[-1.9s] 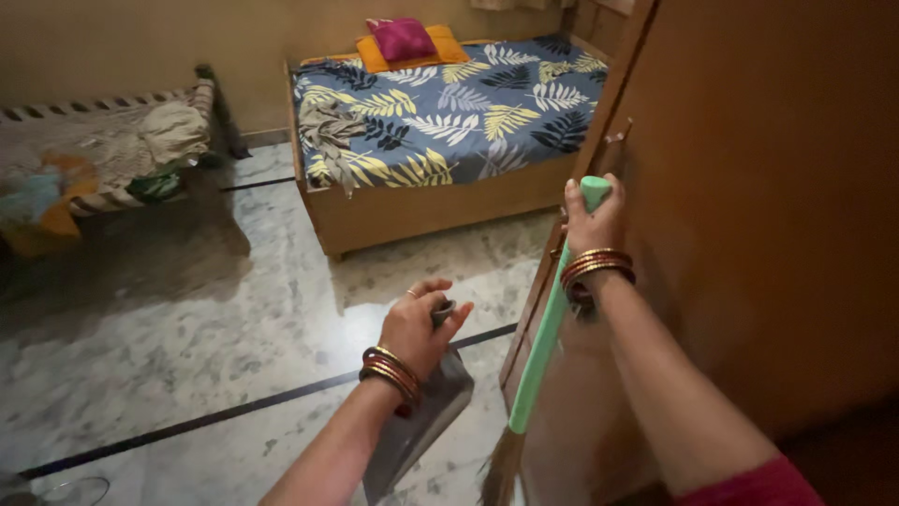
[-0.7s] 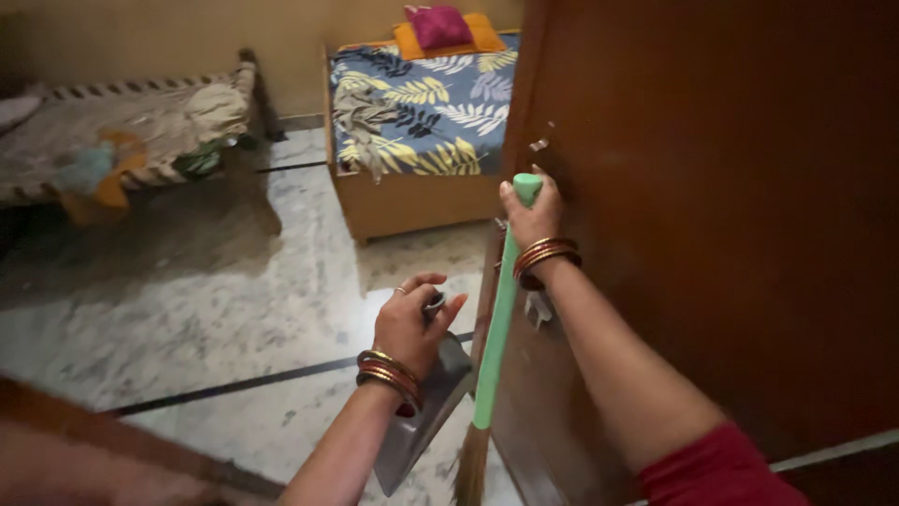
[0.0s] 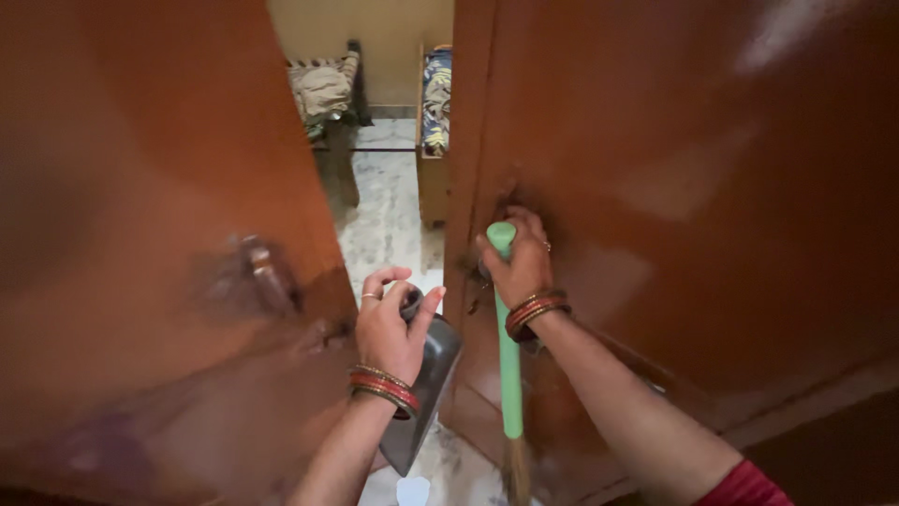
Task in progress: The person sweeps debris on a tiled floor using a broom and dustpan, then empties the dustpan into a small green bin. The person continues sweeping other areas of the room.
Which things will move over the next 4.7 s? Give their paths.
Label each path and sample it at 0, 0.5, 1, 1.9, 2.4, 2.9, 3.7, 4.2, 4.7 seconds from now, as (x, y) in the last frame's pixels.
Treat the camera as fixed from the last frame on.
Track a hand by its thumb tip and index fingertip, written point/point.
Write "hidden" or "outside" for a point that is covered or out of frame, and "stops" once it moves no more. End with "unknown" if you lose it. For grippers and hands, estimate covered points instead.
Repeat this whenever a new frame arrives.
grass broom with green handle: (511, 394) (477, 485) outside outside outside outside outside outside outside
dark grey dustpan: (424, 382) (345, 443) outside outside outside outside outside outside outside
brown wooden door leaf with bolt: (646, 253) (615, 251) (585, 295) (550, 326) stops
brown wooden door leaf: (148, 267) (102, 266) (83, 330) (134, 324) (114, 338) (106, 336) (101, 325) (251, 422) (251, 422)
metal sliding door bolt: hidden (571, 386) (571, 386) (538, 420) (527, 408) (479, 418) (448, 417) (434, 401) (434, 401)
left hand: (439, 291)/(416, 299) (321, 281)/(294, 280) (296, 359)/(257, 353) (346, 405)/(268, 390) (338, 410)/(254, 410) (335, 411)/(255, 417) (331, 408)/(253, 417) outside outside
right hand: (482, 241)/(501, 227) (441, 300)/(462, 282) (401, 416)/(425, 379) (456, 470)/(478, 448) (484, 475)/(500, 455) (431, 500)/(444, 468) outside/(395, 497) outside outside

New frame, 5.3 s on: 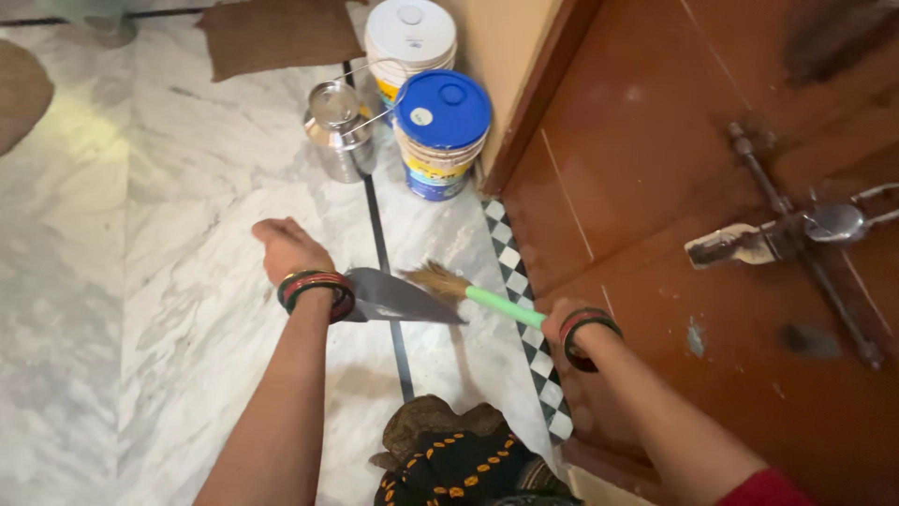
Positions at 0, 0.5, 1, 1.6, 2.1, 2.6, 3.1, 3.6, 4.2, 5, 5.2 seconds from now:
grass broom with green handle: (489, 301) (508, 261) (503, 258) (409, 196) (354, 292) (296, 360) (253, 334) (259, 334) (320, 326) (358, 340) (350, 338)
dark grey dustpan: (386, 297) (378, 308) (384, 270) (315, 235) (272, 275) (216, 296) (165, 272) (166, 278) (249, 291) (296, 276) (300, 278)
left hand: (287, 219)/(280, 229) (253, 303)/(241, 317) (264, 237)/(259, 260) (217, 190)/(218, 211) (184, 219)/(190, 247) (121, 226)/(124, 254) (94, 191)/(88, 214) (105, 213)/(103, 233) (189, 257)/(197, 278) (258, 247)/(254, 258) (262, 274)/(255, 272)
right hand: (548, 321)/(557, 322) (594, 302)/(613, 297) (532, 297)/(539, 299) (438, 264)/(453, 265) (390, 370)/(403, 369) (273, 460)/(299, 453) (204, 419)/(219, 432) (186, 419)/(212, 433) (248, 406)/(263, 420) (316, 402)/(330, 408) (320, 385)/(334, 384)

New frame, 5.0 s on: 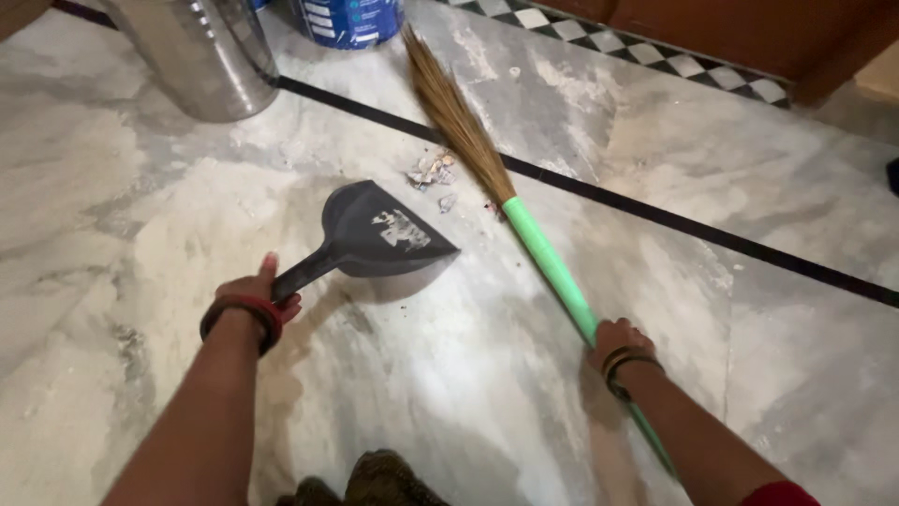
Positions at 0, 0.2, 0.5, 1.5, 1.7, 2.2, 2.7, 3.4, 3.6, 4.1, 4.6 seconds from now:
grass broom with green handle: (531, 236) (526, 239) (522, 236) (629, 247) (665, 252) (609, 298) (606, 251) (595, 287) (611, 279) (574, 335) (589, 303)
dark grey dustpan: (377, 233) (382, 237) (387, 234) (381, 228) (383, 230) (390, 236) (385, 240) (378, 243) (377, 246) (373, 258) (355, 261)
pile of paper scraps and dust: (431, 173) (431, 173) (431, 173) (426, 199) (430, 200) (432, 201) (431, 208) (406, 228) (406, 233) (393, 243) (385, 239)
left hand: (270, 252)/(281, 284) (322, 293)/(303, 314) (332, 306)/(315, 283) (319, 283)/(308, 268) (326, 288)/(315, 269) (333, 292)/(319, 271) (326, 296)/(312, 275) (319, 312)/(308, 291) (315, 319)/(304, 298) (312, 328)/(299, 305) (265, 326)/(263, 306)
right hand: (591, 352)/(610, 337) (572, 327)/(582, 305) (575, 316)/(589, 299) (699, 337)/(725, 322) (724, 340)/(753, 331) (673, 377)/(699, 367) (646, 317)/(671, 312) (672, 365)/(692, 343) (669, 358)/(692, 342) (635, 403)/(655, 396) (640, 373)/(658, 378)

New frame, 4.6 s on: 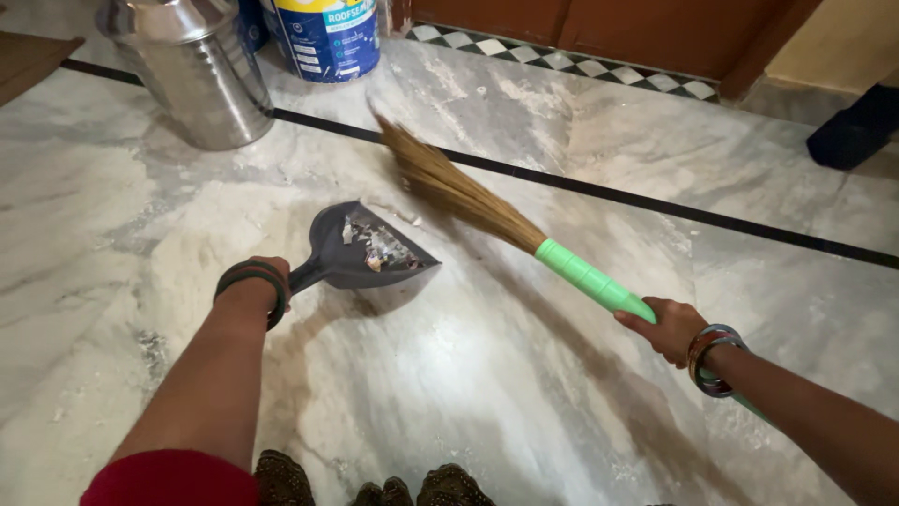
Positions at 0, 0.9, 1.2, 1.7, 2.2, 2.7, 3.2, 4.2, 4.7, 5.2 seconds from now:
grass broom with green handle: (565, 264) (549, 262) (529, 274) (514, 284) (561, 287) (551, 293) (552, 323) (541, 239) (563, 256) (532, 319)
dark grey dustpan: (357, 250) (329, 265) (321, 268) (326, 268) (329, 275) (324, 266) (327, 172) (325, 251) (333, 250) (335, 258)
pile of paper scraps and dust: (378, 246) (351, 258) (343, 261) (348, 260) (353, 268) (350, 254) (363, 153) (350, 245) stops
left hand: (281, 311)/(277, 296) (242, 330)/(240, 316) (235, 335)/(235, 318) (243, 323)/(248, 325) (228, 333)/(238, 325) (228, 330)/(232, 316) (247, 265)/(246, 224) (232, 318)/(241, 285) (256, 317)/(259, 293) (267, 328)/(266, 307)
right hand: (614, 315)/(632, 322) (602, 311)/(623, 320) (577, 320)/(601, 325) (568, 334)/(582, 321) (582, 326)/(598, 320) (581, 338)/(599, 333) (606, 365)/(614, 354) (570, 275)/(594, 266) (606, 296)/(625, 283) (577, 363)/(594, 358)

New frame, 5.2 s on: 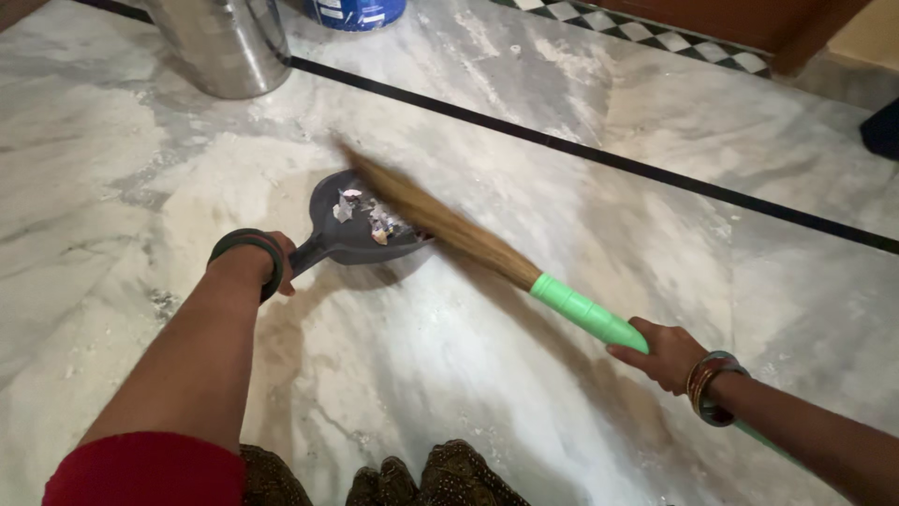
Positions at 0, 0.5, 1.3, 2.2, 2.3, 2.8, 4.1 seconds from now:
grass broom with green handle: (565, 301) (621, 254) (511, 287) (481, 272) (445, 297) (547, 242) (610, 267)
dark grey dustpan: (358, 225) (354, 195) (385, 109) (406, 105) (407, 108) (404, 103) (526, 121)
pile of paper scraps and dust: (372, 215) (368, 194) (403, 106) (424, 105) (425, 106) (423, 101) (543, 119)
left hand: (286, 295)/(285, 273) (277, 273)/(277, 241) (316, 217)/(306, 177) (328, 211)/(320, 180) (331, 214)/(323, 168) (333, 211)/(322, 172) (433, 216)/(425, 173)
right hand: (612, 350)/(627, 344) (649, 307)/(670, 317) (561, 334)/(574, 319) (518, 309)/(532, 287) (501, 337)/(509, 313) (576, 290)/(598, 280) (680, 341)/(674, 300)

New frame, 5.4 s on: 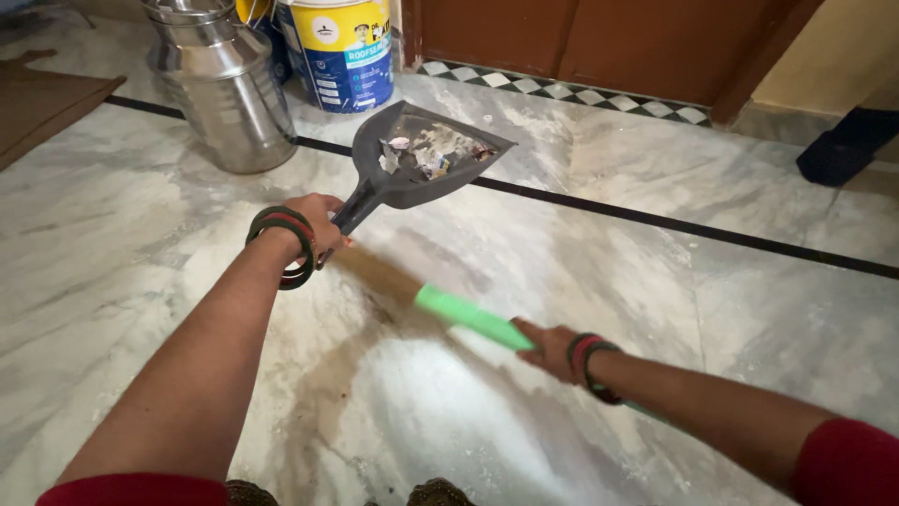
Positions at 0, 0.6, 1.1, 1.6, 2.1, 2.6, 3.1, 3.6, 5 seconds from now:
grass broom with green handle: (452, 309) (572, 229) (481, 193) (368, 246) (159, 171) outside hidden hidden hidden
dark grey dustpan: (413, 157) (400, 160) (372, 146) (314, 130) outside hidden hidden hidden outside
pile of paper scraps and dust: (431, 150) (412, 153) (379, 140) (320, 117) outside hidden hidden hidden outside
left hand: (348, 244)/(344, 217) (360, 239)/(350, 221) (369, 236)/(354, 224) (318, 249)/(284, 228) outside unknown
right hand: (518, 354)/(515, 317) (582, 274)/(600, 259) (483, 227)/(494, 218) (425, 297)/(427, 269) (364, 243)/(351, 197) unknown

